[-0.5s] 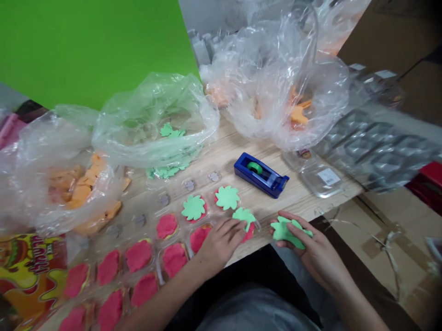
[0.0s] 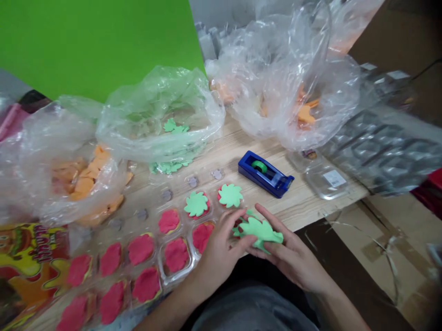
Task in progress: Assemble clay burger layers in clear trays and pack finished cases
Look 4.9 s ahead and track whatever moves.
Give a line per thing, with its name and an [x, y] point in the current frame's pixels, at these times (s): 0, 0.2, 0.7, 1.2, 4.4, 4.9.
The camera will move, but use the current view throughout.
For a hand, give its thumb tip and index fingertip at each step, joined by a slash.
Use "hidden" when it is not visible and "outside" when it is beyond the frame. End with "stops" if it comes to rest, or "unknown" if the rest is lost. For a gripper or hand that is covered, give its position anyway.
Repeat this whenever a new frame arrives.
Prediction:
green clay lettuce leaf: [260, 230] [246, 235] [203, 237] [207, 236] [199, 239] [199, 239]
stack of green clay leaves: hidden hidden hidden hidden [157, 109] [175, 175]
left hand: [249, 236]/[247, 213] [242, 239]/[239, 213] [190, 243]/[200, 236] [207, 256]/[219, 243] [155, 102]/[157, 102] [176, 173]/[168, 140]
right hand: [266, 243]/[260, 208] [251, 242]/[246, 213] [215, 246]/[203, 243] [260, 236]/[258, 215] [252, 187]/[251, 173] [198, 147]/[165, 150]

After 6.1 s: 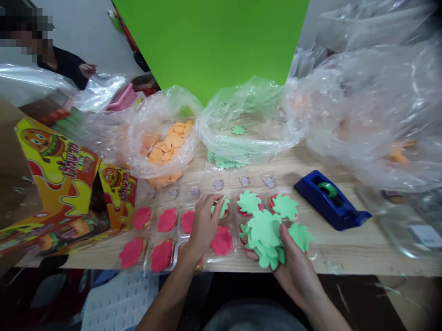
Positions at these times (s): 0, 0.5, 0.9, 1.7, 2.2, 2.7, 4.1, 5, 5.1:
green clay lettuce leaf: hidden hidden [252, 238] [219, 235] stops
green clay lettuce leaf: hidden hidden hidden [250, 251] [195, 215] stops
green clay lettuce leaf: hidden hidden hidden hidden [251, 265] [228, 258] hidden hidden hidden
stack of green clay leaves: [265, 237] [269, 243] [257, 248] [252, 257] hidden hidden hidden hidden hidden
stack of green clay leaves: hidden hidden hidden hidden hidden hidden [248, 144] [231, 127] [236, 117]
left hand: [224, 205]/[226, 199] [223, 208]/[226, 205] [242, 234]/[244, 219] [231, 252]/[232, 233] [194, 231]/[196, 225] [213, 254]/[213, 252] [239, 140]/[237, 138] [231, 122]/[229, 121] [233, 110]/[235, 113]
right hand: [279, 223]/[266, 212] [285, 228]/[272, 216] [267, 233]/[254, 223] [266, 231]/[247, 225] [248, 241]/[238, 234] [224, 253]/[220, 233] [265, 161]/[256, 163] [252, 126]/[253, 120] [254, 114]/[253, 116]

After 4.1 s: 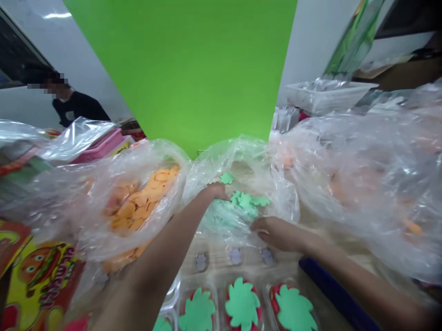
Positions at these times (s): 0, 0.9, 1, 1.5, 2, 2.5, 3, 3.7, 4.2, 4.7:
green clay lettuce leaf: hidden hidden hidden [237, 187] outside outside stops
stack of green clay leaves: [238, 199] [218, 184] [223, 175] [240, 189] [239, 308] outside outside outside outside outside
left hand: [228, 195]/[226, 191] [217, 179]/[216, 176] [220, 170]/[222, 170] [243, 198]/[235, 179] outside outside outside outside outside outside
right hand: [261, 230]/[249, 231] [241, 184]/[242, 175] [243, 174]/[241, 172] [246, 179]/[236, 180] [227, 324]/[229, 297] outside outside outside outside outside

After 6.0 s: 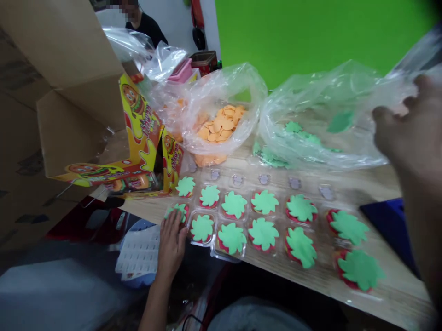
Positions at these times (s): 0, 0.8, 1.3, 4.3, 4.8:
left hand: [186, 229]/[184, 212] [241, 243]/[246, 233] [256, 235]/[259, 215] [371, 195]/[373, 195] unknown

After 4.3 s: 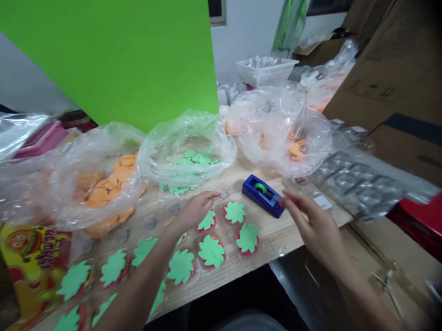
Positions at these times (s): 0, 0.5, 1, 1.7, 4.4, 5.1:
stuck-together orange clay buns: hidden hidden hidden hidden [113, 177] [184, 223]
right hand: [287, 203]/[282, 191] [243, 220]/[246, 186] unknown

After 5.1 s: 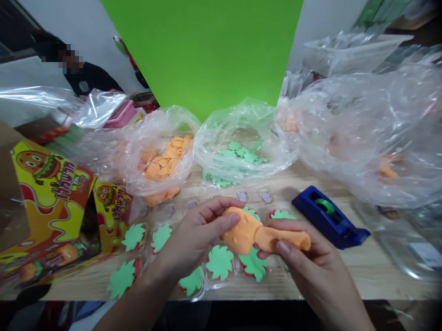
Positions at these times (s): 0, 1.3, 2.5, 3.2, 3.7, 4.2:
stuck-together orange clay buns: [259, 235] outside hidden hidden hidden hidden
handful of orange clay buns: hidden hidden [162, 144] [178, 142] [175, 137] [154, 121]
left hand: [239, 218]/[244, 208] outside [179, 160]/[185, 159] [178, 135]/[177, 136] [175, 139]/[174, 135] [153, 125]/[154, 125]

